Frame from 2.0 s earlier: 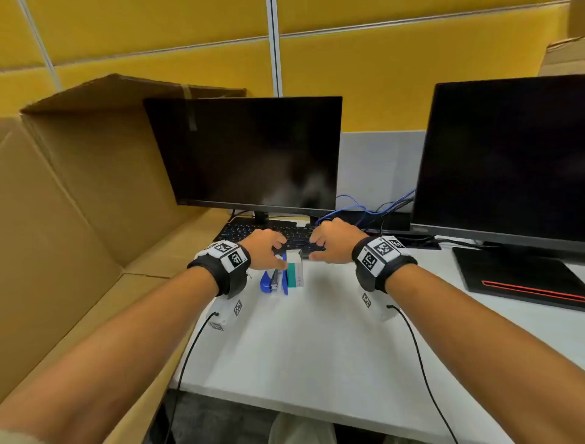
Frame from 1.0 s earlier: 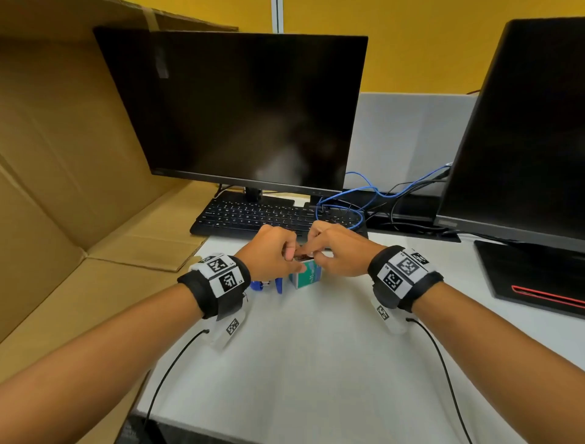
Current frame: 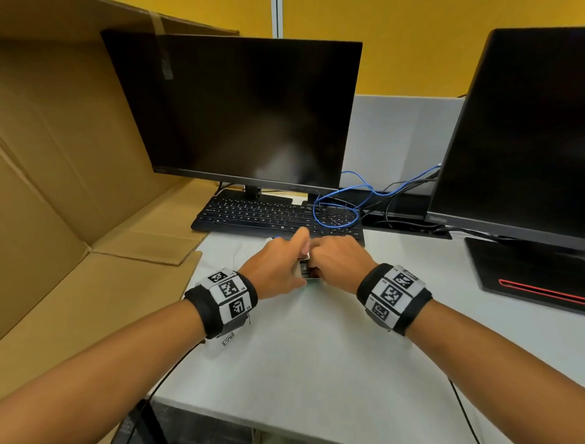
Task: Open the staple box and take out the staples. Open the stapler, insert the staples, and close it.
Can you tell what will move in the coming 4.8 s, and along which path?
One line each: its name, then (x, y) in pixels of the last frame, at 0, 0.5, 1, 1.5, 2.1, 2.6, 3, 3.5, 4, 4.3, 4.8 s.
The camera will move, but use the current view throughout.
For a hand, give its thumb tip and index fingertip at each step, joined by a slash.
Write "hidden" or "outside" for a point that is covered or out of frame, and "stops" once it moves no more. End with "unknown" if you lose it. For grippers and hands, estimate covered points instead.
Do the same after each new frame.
small green and white staple box: (308, 273) (310, 268) (317, 264) (317, 264) (312, 260) (313, 264) (315, 269) stops
blue and white stapler: (269, 274) (269, 274) (269, 274) (269, 274) (269, 274) (269, 274) (261, 271) (289, 289) (321, 308) (326, 300) (324, 297)
silver strip of staples: hidden (302, 255) (317, 242) (322, 242) hidden hidden hidden hidden hidden hidden hidden
left hand: (304, 280)/(302, 252) (305, 273)/(304, 236) (318, 252)/(316, 236) (314, 236)/(317, 236) (284, 225)/(282, 234) (262, 230)/(261, 246) (278, 241)/(248, 258) (274, 272)/(267, 275) (313, 312)/(309, 284) (325, 301)/(331, 279) (335, 288)/(332, 276)
right hand: (318, 263)/(320, 264) (311, 258)/(315, 265) (323, 240)/(321, 244) (323, 238)/(322, 241) (323, 254)/(332, 236) (286, 261)/(291, 265) (278, 279)/(275, 277) (305, 296)/(304, 296) (346, 310)/(339, 305) (332, 319)/(331, 294) (330, 316)/(339, 296)

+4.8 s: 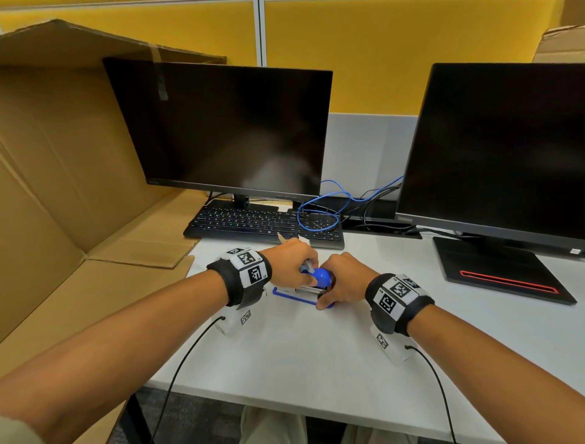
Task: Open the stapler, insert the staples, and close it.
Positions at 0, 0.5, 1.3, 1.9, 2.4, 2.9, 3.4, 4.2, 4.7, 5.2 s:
blue and white stapler: (305, 287) (296, 288) (289, 291) (292, 292) (298, 292) (309, 294) stops
left hand: (316, 280)/(313, 271) (284, 261)/(278, 250) (237, 293)/(215, 283) (246, 306)/(231, 283) (282, 263)/(279, 266) (304, 281)/(307, 280) (309, 277)/(306, 274) (294, 298)/(293, 281) stops
right hand: (313, 306)/(321, 288) (322, 304)/(323, 290) (324, 304)/(325, 288) (324, 304)/(325, 289) (337, 302)/(338, 294) (339, 300)/(336, 289) (310, 283)/(309, 279) (326, 282)/(324, 280) stops

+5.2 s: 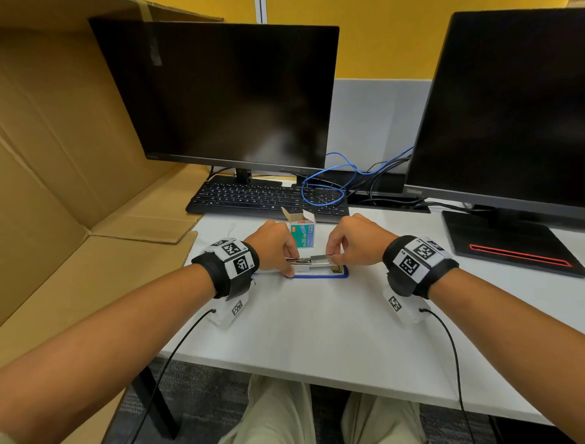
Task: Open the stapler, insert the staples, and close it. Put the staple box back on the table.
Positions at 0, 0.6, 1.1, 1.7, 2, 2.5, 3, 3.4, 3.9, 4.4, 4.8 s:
blue and white stapler: (314, 269) (313, 270) (313, 269) (308, 267) (308, 268) (306, 263) (314, 260) (318, 260) (321, 262) (317, 269) (293, 276)
left hand: (298, 274)/(296, 257) (297, 273)/(296, 257) (297, 273)/(296, 256) (281, 276)/(272, 262) (285, 274)/(263, 266) (284, 248)/(282, 219) (317, 255)/(315, 238) (327, 261)/(319, 242) (330, 268)/(322, 252) (310, 269)/(323, 253) (311, 277)/(303, 259)
right hand: (329, 258)/(329, 257) (319, 264)/(314, 257) (334, 266)/(329, 262) (333, 264)/(335, 264) (334, 261)/(334, 262) (333, 263)/(334, 264) (339, 265)/(338, 266) (340, 269)/(346, 258) (339, 263)/(339, 253) (326, 278)/(327, 262) (316, 246)/(324, 238)

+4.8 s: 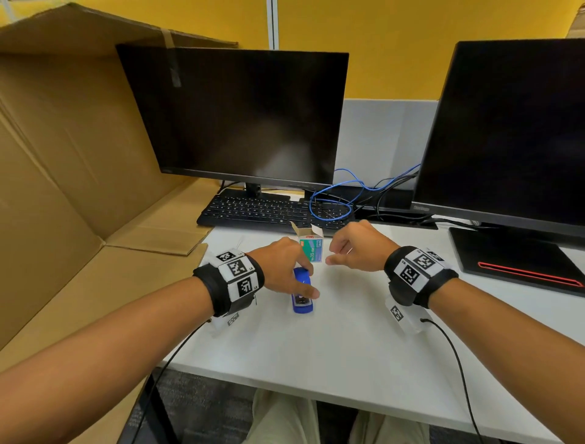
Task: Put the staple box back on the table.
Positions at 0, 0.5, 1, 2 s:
blue and white stapler: (302, 290) (276, 271) (276, 257) (277, 255)
left hand: (320, 292)/(311, 273) (287, 271)/(285, 248) (284, 258)/(280, 242) (288, 256)/(301, 224)
right hand: (324, 261)/(332, 253) (316, 241)/(314, 230) (315, 234)/(316, 230) (314, 234)/(314, 226)

